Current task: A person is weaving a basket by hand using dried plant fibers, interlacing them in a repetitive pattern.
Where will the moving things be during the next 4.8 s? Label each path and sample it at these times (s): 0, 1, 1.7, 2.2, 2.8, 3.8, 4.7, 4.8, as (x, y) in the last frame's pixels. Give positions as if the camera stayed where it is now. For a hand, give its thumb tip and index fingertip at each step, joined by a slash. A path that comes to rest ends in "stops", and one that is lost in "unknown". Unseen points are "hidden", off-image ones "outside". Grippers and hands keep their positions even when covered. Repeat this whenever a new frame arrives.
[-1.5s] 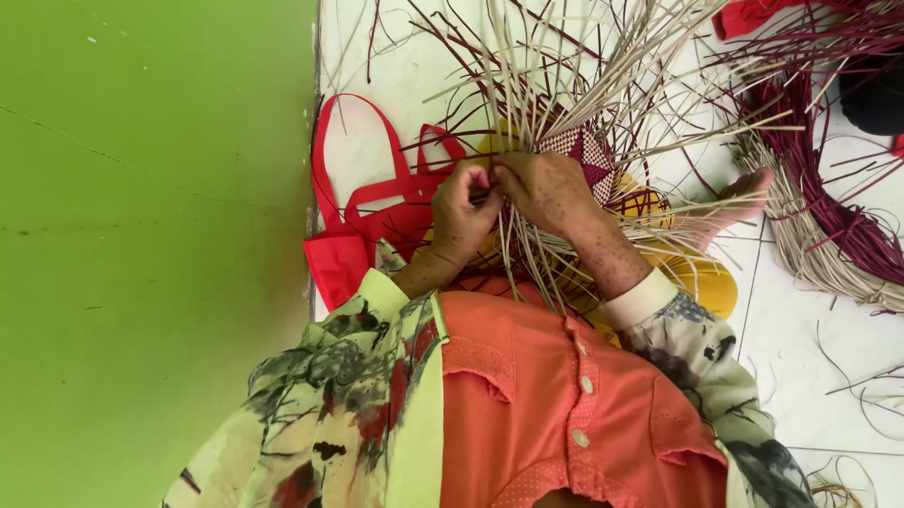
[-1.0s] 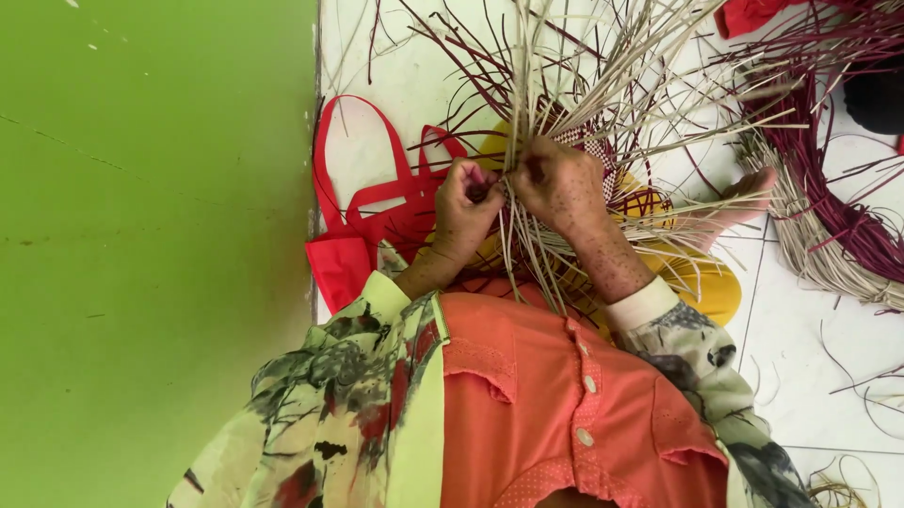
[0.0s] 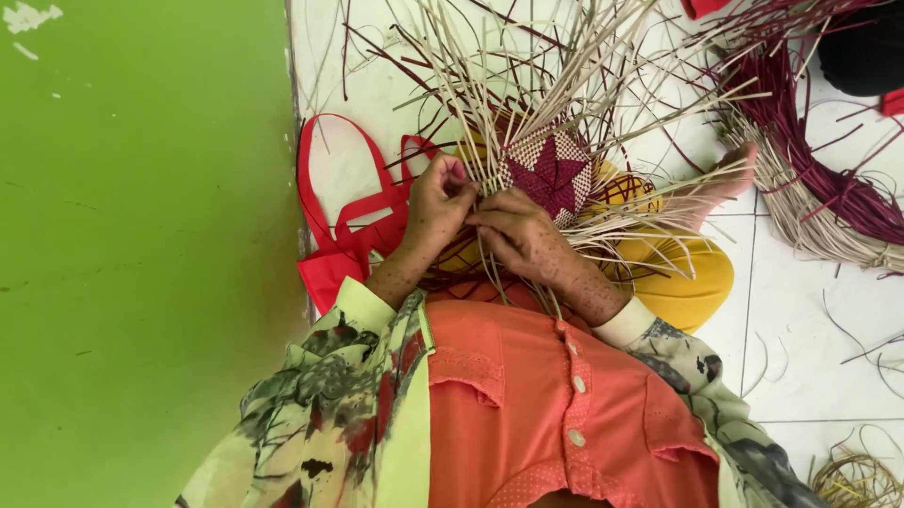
partly woven maroon and cream basket: (544, 176) (549, 179) (549, 172) (550, 171) (549, 176) (542, 179) (532, 182) (527, 185)
left hand: (474, 187)/(464, 181) (515, 190)/(499, 193) (503, 185)/(504, 174) (493, 159)/(472, 190) (480, 189)/(475, 190) (482, 196)/(485, 192) stops
right hand: (482, 229)/(473, 223) (492, 260)/(493, 253) (511, 184)/(499, 173) (484, 223)/(472, 213) (516, 202)/(515, 169) (497, 214)/(493, 195) (496, 236)/(489, 233) (526, 203)/(520, 198)

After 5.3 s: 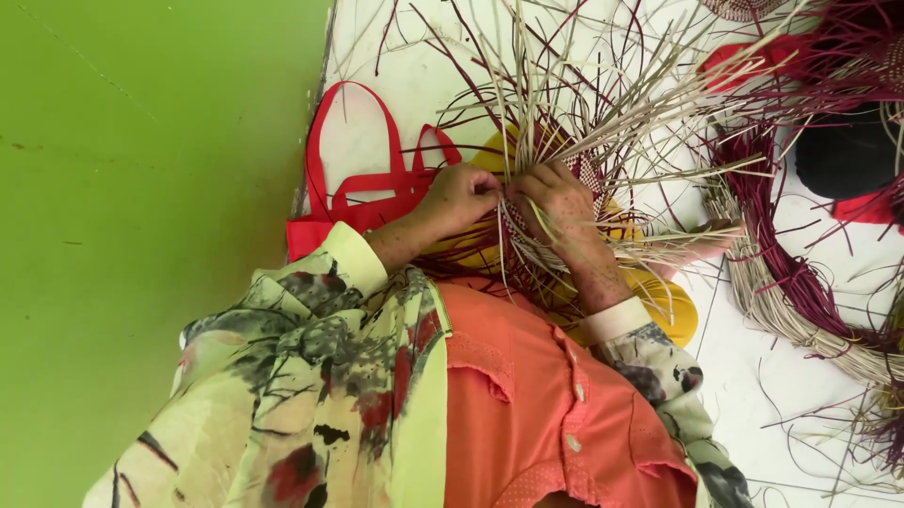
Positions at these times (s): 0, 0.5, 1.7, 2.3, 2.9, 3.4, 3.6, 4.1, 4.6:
left hand: (502, 196)/(503, 195) (500, 198)/(502, 193) (508, 197)/(504, 194) (513, 186)/(502, 196) (511, 183)/(507, 185) (517, 189)/(505, 191) (522, 186)/(499, 196) (513, 179)/(489, 188) (516, 203)/(506, 200)
right hand: (508, 198)/(510, 192) (504, 196)/(519, 182) (517, 186)/(519, 180) (523, 188)/(524, 184) (521, 193)/(525, 196) (520, 177)/(523, 173) (530, 184)/(529, 178) (528, 215)/(521, 216) (498, 244)/(506, 237)

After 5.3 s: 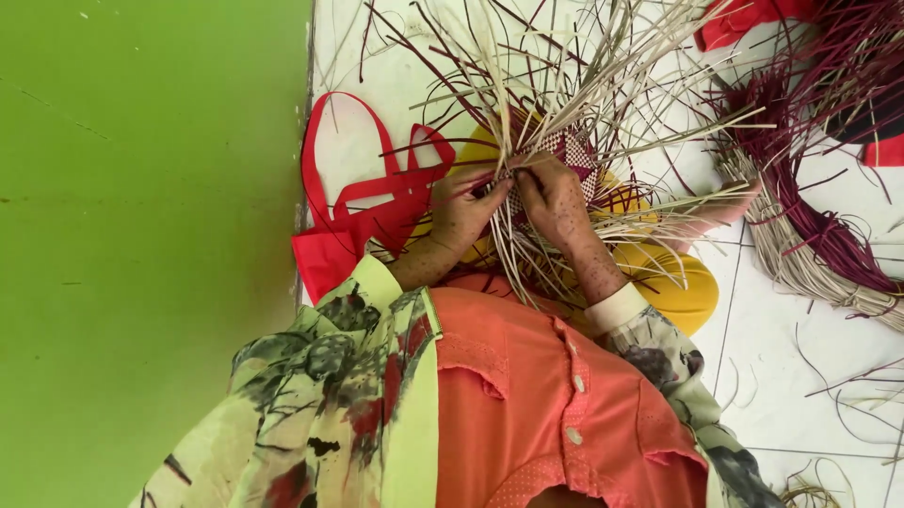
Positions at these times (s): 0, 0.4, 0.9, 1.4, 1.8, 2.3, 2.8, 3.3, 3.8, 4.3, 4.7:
left hand: (515, 177)/(509, 167) (511, 173)/(499, 183) (484, 179)/(486, 179) (482, 178)/(483, 179) (482, 182)/(485, 183) (486, 188)/(489, 185) (488, 184)/(491, 181) (484, 188)/(485, 184) (490, 182)/(491, 183) stops
right hand: (522, 175)/(506, 166) (520, 180)/(518, 175) (532, 174)/(531, 169) (509, 196)/(521, 195) (533, 187)/(539, 175) (501, 192)/(503, 176) (501, 204)/(496, 181) (492, 180)/(501, 177) (506, 186)/(506, 183) (500, 188)/(506, 183) (507, 172)/(509, 174)

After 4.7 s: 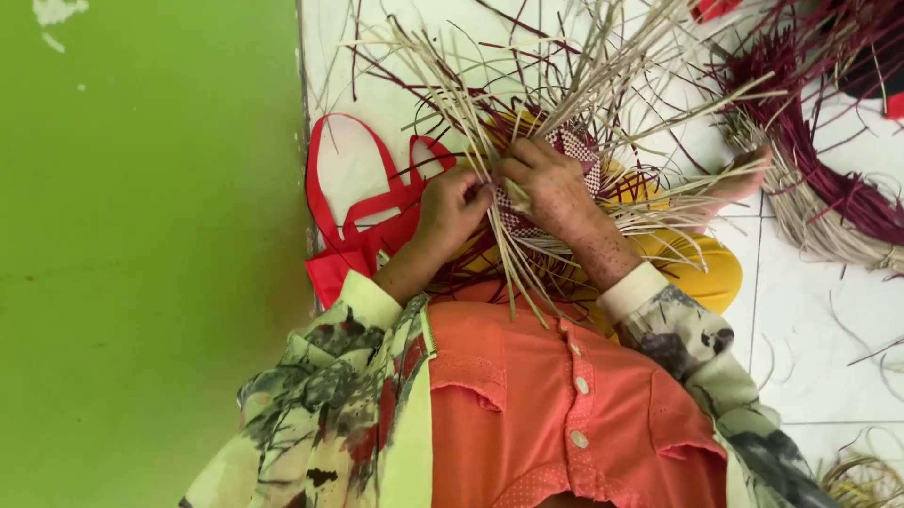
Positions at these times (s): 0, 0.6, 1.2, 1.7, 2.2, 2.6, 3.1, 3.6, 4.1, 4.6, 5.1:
left hand: (490, 189)/(487, 191) (494, 185)/(484, 200) (500, 186)/(487, 206) (506, 180)/(502, 195) (507, 181)/(503, 183) (501, 178)/(491, 202) (504, 177)/(483, 160) (505, 175)/(497, 178) (508, 174)/(497, 183) (482, 187)/(477, 183) (481, 187)/(482, 183)
right hand: (503, 177)/(506, 179) (511, 193)/(511, 196) (520, 195)/(520, 203) (507, 167)/(497, 160) (519, 191)/(524, 191) (516, 176)/(518, 166) (517, 172)/(523, 160) (521, 181)/(514, 168) (516, 180)/(517, 173) (533, 176)/(525, 170) (507, 209)/(504, 174)

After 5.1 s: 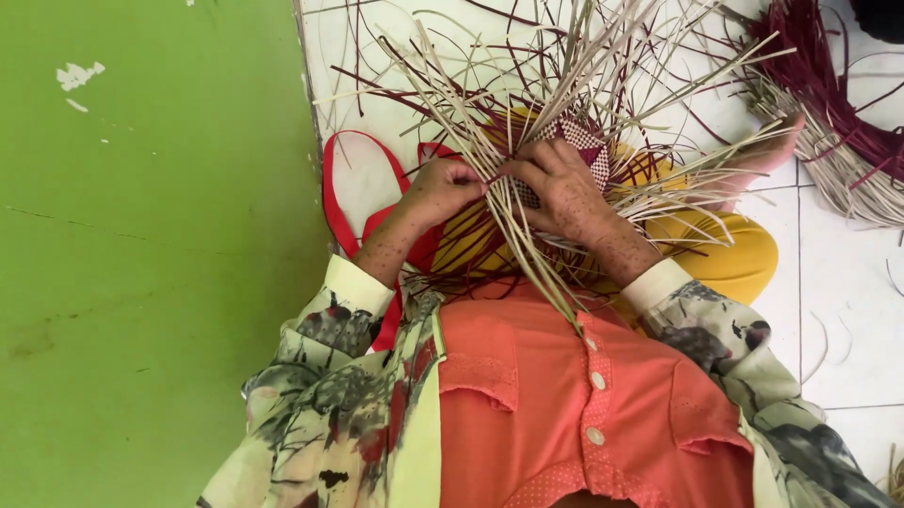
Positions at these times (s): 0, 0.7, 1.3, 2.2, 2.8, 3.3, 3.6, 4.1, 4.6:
left hand: (485, 187)/(487, 183) (484, 192)/(488, 184) (486, 192)/(488, 181) (487, 188)/(489, 187) (495, 184)/(493, 190) (499, 177)/(500, 183) stops
right hand: (513, 207)/(506, 173) (497, 202)/(501, 203) (494, 184)/(499, 175) (502, 184)/(503, 182) (496, 176)/(498, 175) (517, 188)/(515, 188) (502, 173)/(508, 174) (520, 190)/(516, 194) (508, 168)/(513, 166)

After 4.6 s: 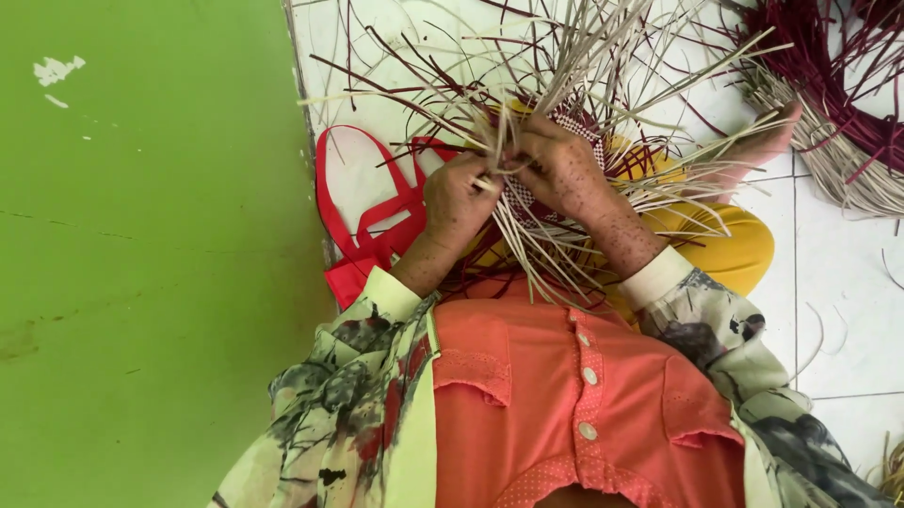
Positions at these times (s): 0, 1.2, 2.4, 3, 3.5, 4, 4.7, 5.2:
partly woven maroon and cream basket: (558, 154) (559, 161) (556, 171) (560, 176) (554, 171) stops
left hand: (498, 173)/(496, 180) (504, 174)/(496, 168) (510, 177)/(492, 185) (476, 203)/(478, 197) (477, 197)/(481, 197) (473, 196)/(476, 191) (475, 195)/(475, 194) (471, 187)/(477, 187)
right hand: (505, 162)/(510, 160) (515, 167)/(500, 162) (491, 237)/(472, 220) (513, 238)/(522, 195) (506, 210)/(501, 182) (486, 200)/(484, 185) (473, 190)/(477, 182) (493, 207)/(496, 204)

